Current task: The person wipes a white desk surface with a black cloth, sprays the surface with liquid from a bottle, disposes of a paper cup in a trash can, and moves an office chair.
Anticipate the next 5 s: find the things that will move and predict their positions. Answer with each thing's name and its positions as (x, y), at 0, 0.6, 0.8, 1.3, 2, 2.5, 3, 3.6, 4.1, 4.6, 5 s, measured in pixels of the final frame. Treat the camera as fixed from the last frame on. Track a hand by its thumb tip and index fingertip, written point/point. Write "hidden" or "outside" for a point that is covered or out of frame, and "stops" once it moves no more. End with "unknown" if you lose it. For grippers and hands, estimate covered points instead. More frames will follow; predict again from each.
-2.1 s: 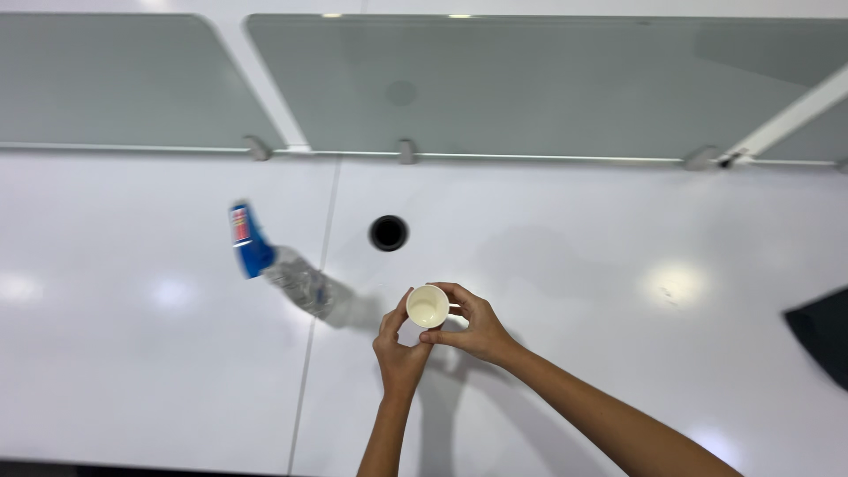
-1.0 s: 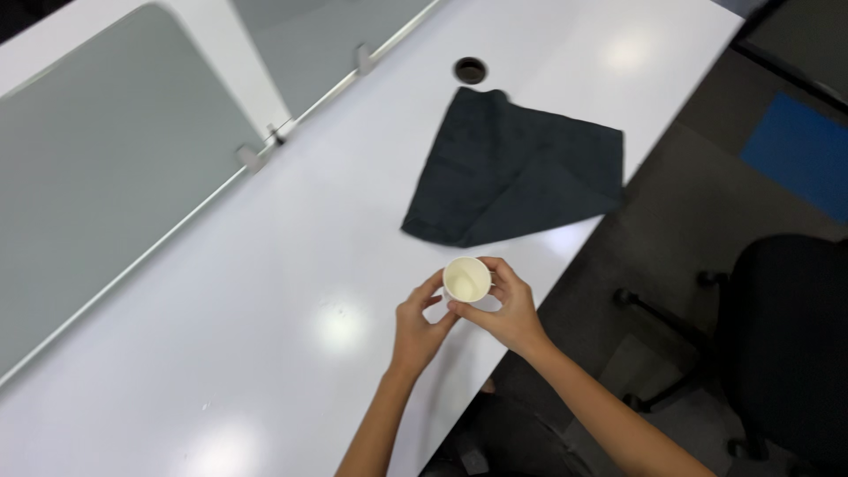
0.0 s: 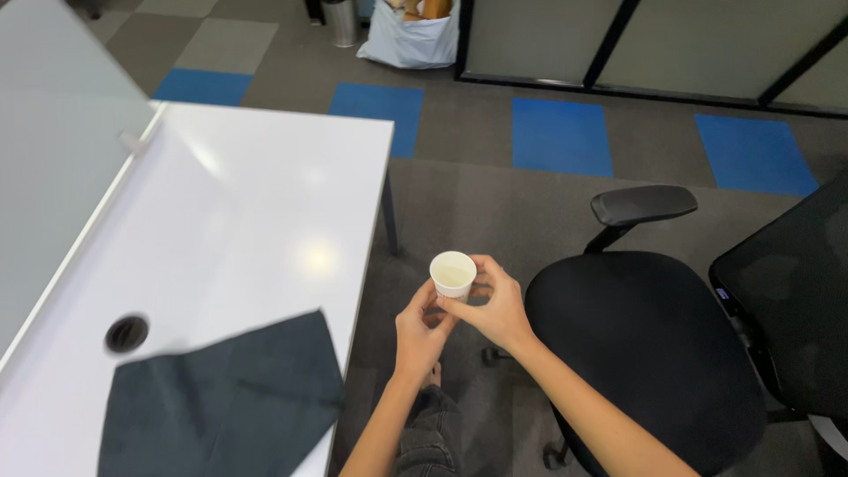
white paper cup: (453, 276) (446, 112) (443, 78) (438, 30) outside outside outside (422, 16) (421, 39) stops
left hand: (458, 309)/(441, 275) (448, 140)/(438, 120) (448, 104)/(436, 87) (446, 53)/(432, 42) (412, 8)/(401, 2) outside outside (410, 21)/(419, 43) (396, 14)/(413, 38) (403, 25)/(416, 50) outside/(430, 16)
right hand: (441, 302)/(458, 265) (435, 125)/(453, 103) (438, 89)/(450, 73) (441, 33)/(442, 29) outside outside outside (419, 14)/(425, 25) (420, 48)/(430, 41) (432, 47)/(435, 41) (448, 8)/(456, 4)

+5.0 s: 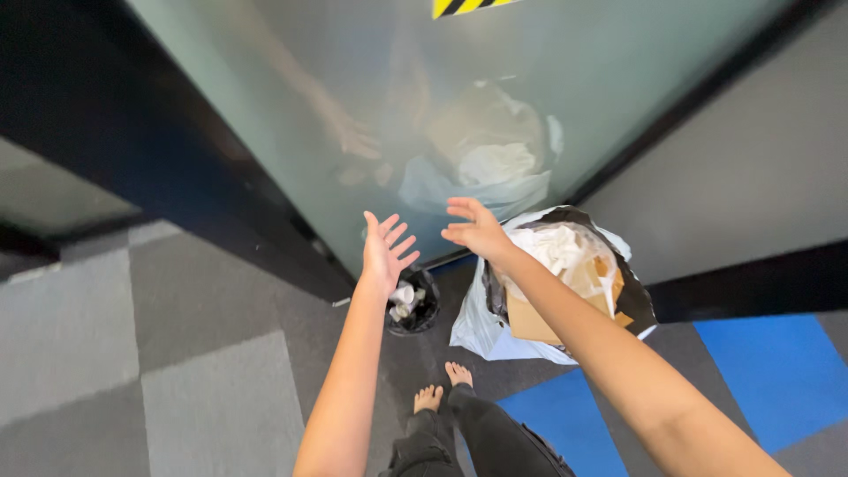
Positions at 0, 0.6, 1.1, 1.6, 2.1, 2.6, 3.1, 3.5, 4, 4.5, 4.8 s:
left hand: (366, 215)/(395, 217) (514, 226)/(533, 234) (766, 411)/(761, 428) outside outside outside outside outside outside outside outside
right hand: (446, 234)/(449, 203) (655, 313)/(681, 276) outside outside outside outside outside outside outside outside outside

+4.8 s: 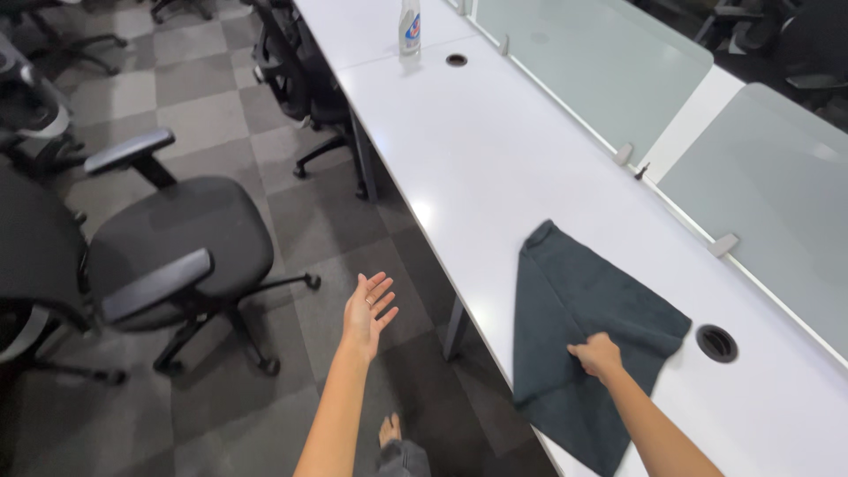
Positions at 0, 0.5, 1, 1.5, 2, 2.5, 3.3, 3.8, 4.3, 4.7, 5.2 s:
black cloth: (590, 338) (408, 197) outside outside (422, 32) (450, 103) (456, 25) (459, 12) (469, 15) (472, 8) (478, 45)
left hand: (361, 275)/(383, 273) (352, 180)/(369, 184) (338, 66)/(326, 34) (392, 116)/(397, 116) (426, 144)/(443, 154) (437, 109)/(444, 106) (463, 76)/(468, 68) (450, 81)/(454, 65) (455, 78)/(457, 65) stops
right hand: (568, 345)/(590, 339) (438, 166)/(439, 180) (346, 5)/(349, 14) outside (526, 46)/(540, 46) (499, 153)/(519, 161) (442, 96)/(458, 90) (462, 74)/(477, 66) (465, 59)/(479, 50) (475, 88)/(493, 82) (506, 109)/(530, 110)

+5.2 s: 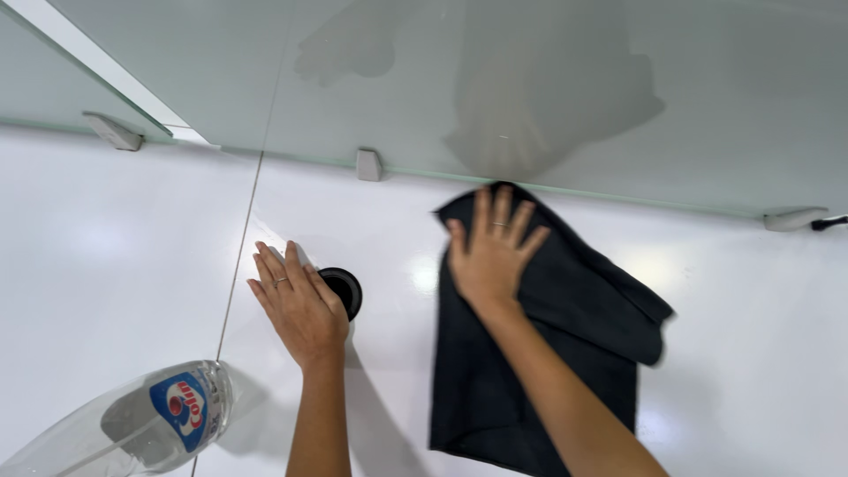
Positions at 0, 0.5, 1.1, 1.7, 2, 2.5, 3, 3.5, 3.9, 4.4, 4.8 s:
black cloth: (546, 331) (541, 335) (588, 373) (474, 440) (454, 459) (456, 461) (452, 466) (421, 473) (396, 410) (380, 344) (378, 426)
clear spray bottle with blue nozzle: (113, 431) (113, 431) (113, 431) (113, 431) (113, 431) (151, 415) (115, 334) (110, 290) stops
left hand: (309, 268)/(289, 244) (301, 271)/(281, 248) (295, 276)/(266, 254) (320, 295)/(310, 265) (302, 451)/(291, 452) (240, 397)/(199, 394) (207, 344)/(155, 339) (328, 420)/(311, 372) (334, 319)/(306, 286) (335, 256)/(325, 217) (325, 369)/(322, 324)
right hand: (453, 225)/(487, 189) (454, 225)/(472, 184) (520, 254)/(549, 218) (341, 375)/(344, 322) (327, 386)/(332, 334) (303, 418)/(294, 365) (305, 408)/(298, 356) (334, 409)/(342, 351) (387, 343)/(404, 293) (372, 284)/(392, 238) (363, 370)/(385, 326)

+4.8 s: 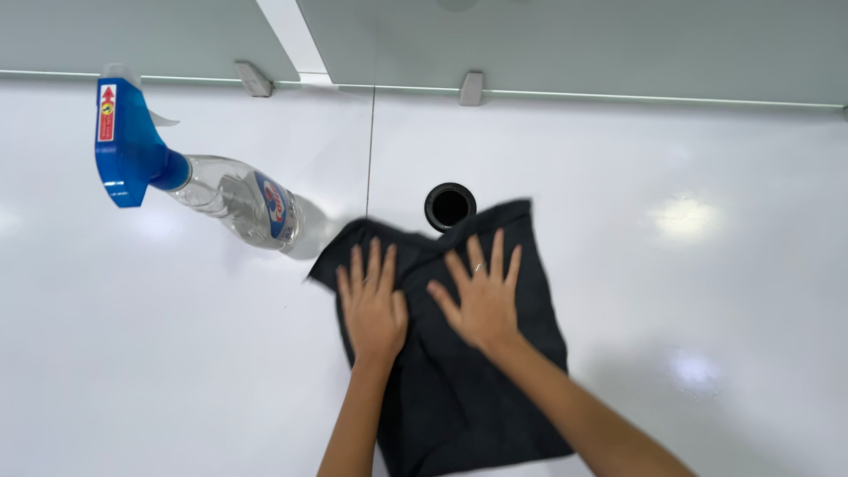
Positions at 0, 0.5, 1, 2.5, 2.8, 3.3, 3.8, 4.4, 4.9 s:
black cloth: (448, 338) (479, 356) (562, 357) (525, 459) (697, 441) (774, 413) (747, 402) (597, 393) (591, 389)
left hand: (393, 290)/(389, 247) (444, 292)/(422, 267) (525, 286)/(518, 252) (320, 422)/(285, 391) (525, 421)/(491, 374) (598, 419)/(533, 363) (602, 404)/(541, 358) (545, 409)/(532, 359) (559, 397)/(552, 385)
right hand: (431, 287)/(447, 249) (470, 326)/(475, 279) (547, 317)/(580, 271) outside (620, 465)/(623, 421) (696, 391)/(730, 375) (658, 406)/(690, 366) (529, 333)/(560, 302) (596, 373)/(600, 340)

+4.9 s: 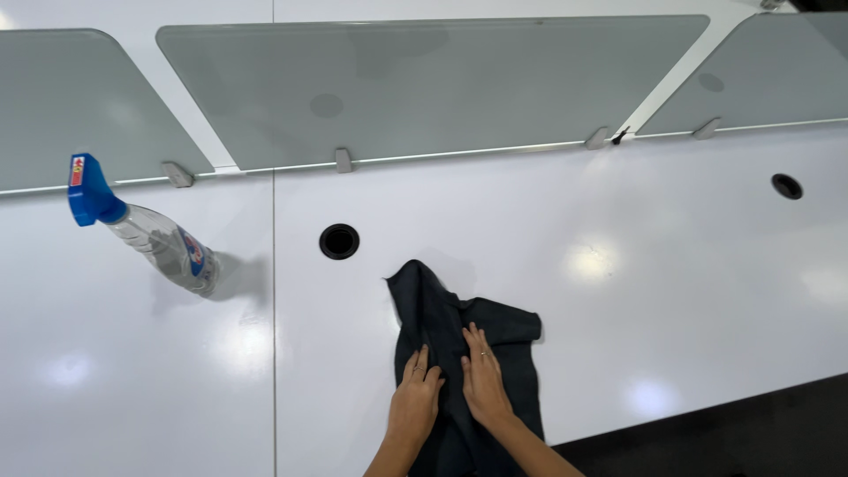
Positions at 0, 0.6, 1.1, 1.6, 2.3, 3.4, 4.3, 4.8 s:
black cloth: (464, 368) (409, 374) (400, 368) (347, 397) (397, 405) (324, 476) (377, 391) outside
left hand: (439, 380)/(435, 373) (316, 375)/(303, 349) (431, 355)/(422, 323) (342, 382)/(317, 360) (346, 372)/(344, 355) (218, 396)/(172, 396) outside outside
right hand: (465, 354)/(466, 327) (418, 386)/(435, 349) (450, 385)/(460, 347) (416, 399)/(429, 355) (366, 459)/(365, 395) outside (350, 336)/(367, 297) outside

